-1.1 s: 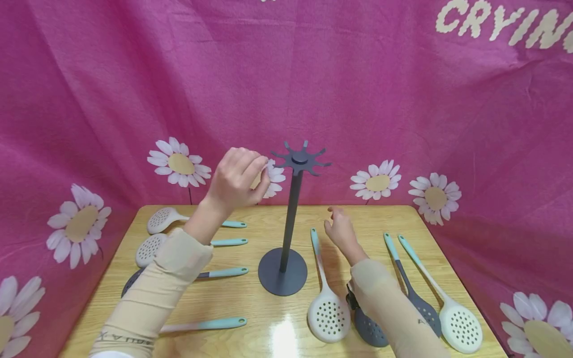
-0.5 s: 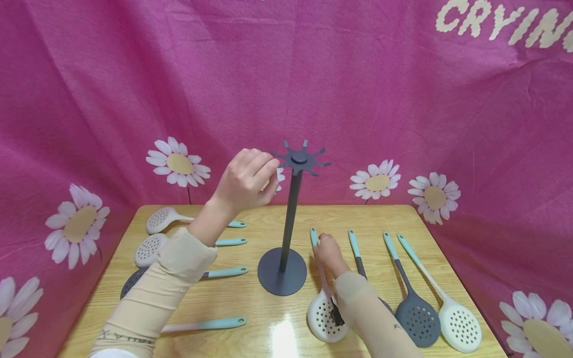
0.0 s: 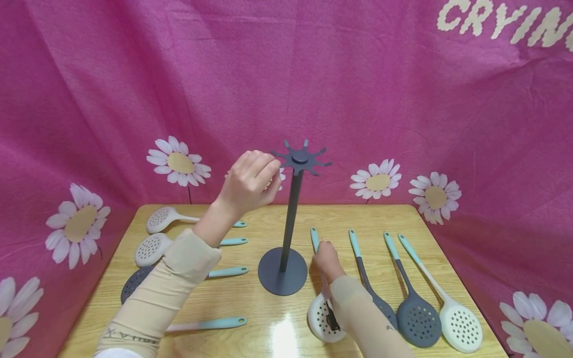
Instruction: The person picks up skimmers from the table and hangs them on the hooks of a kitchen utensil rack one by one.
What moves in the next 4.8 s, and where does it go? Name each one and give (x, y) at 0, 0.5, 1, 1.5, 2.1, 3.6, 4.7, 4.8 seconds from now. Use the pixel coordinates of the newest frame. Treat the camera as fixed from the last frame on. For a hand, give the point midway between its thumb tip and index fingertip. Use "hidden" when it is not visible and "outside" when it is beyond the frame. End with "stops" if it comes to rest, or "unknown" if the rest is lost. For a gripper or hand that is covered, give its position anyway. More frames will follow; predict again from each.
white skimmer with mint handle: (325, 288) (330, 295) (334, 284) (341, 253) (348, 227) (330, 219) (316, 215) (316, 215)
right hand: (321, 251) (324, 257) (326, 251) (331, 214) (343, 190) (329, 194) (318, 194) (318, 195)

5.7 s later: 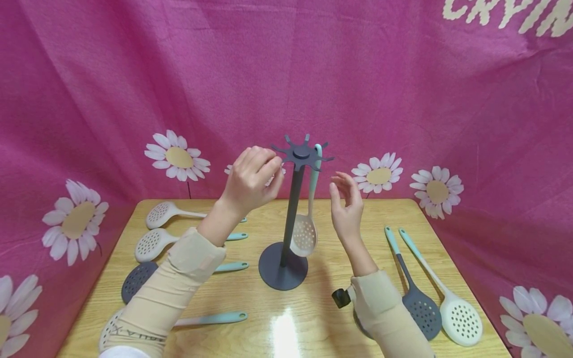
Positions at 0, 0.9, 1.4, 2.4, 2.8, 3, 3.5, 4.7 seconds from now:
dark gray skimmer with mint handle: (361, 324) (362, 276) (364, 278) (365, 272) (364, 262) (361, 250) (355, 224) (344, 218)
right hand: (336, 180) (358, 231) (360, 245) (359, 243) (355, 226) (352, 215) (350, 195) (342, 195)

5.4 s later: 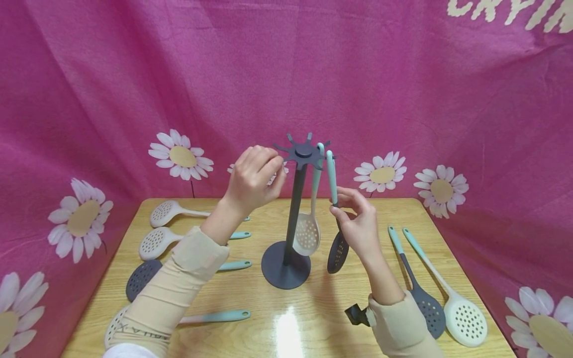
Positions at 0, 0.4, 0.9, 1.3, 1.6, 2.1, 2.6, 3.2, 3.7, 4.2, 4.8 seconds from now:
dark gray skimmer with mint handle: (337, 215) (330, 216) (325, 215) (321, 216) stops
dark gray skimmer with mint handle: (415, 283) (415, 283) (415, 283) (415, 283) (415, 283) (415, 283) (415, 283) (415, 283) (415, 283) (415, 283) (401, 254)
right hand: (335, 198) (329, 198) (324, 198) (322, 199) (320, 200) (320, 199) (337, 193) (374, 198) (394, 218) (401, 242) (400, 253)

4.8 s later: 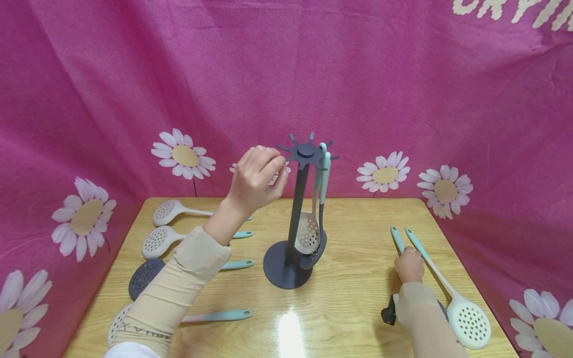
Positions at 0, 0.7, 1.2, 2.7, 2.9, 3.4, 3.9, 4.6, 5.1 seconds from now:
dark gray skimmer with mint handle: (404, 256) (404, 256) (401, 245) (381, 207) (380, 205) (370, 212) (354, 222) (340, 229) (332, 229)
right hand: (403, 253) (402, 252) (399, 240) (380, 193) (379, 193) (368, 200) (352, 213) (338, 220) (331, 220)

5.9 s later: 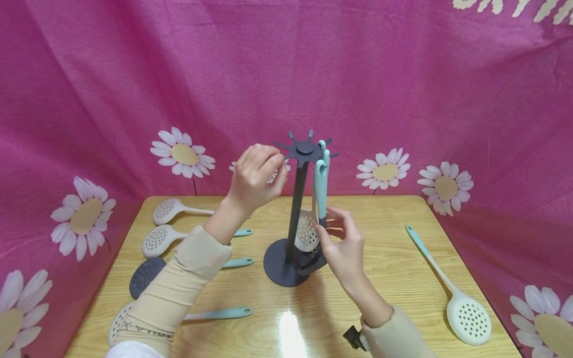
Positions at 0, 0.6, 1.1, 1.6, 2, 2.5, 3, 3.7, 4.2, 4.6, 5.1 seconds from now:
left hand: (285, 161) (285, 161) (285, 162) (275, 172) (281, 204) (280, 239) (279, 249) (279, 257) stops
right hand: (323, 217) (321, 216) (321, 214) (353, 210) (345, 232) (318, 256) (308, 267) (301, 269) (302, 268) (305, 264) (306, 263)

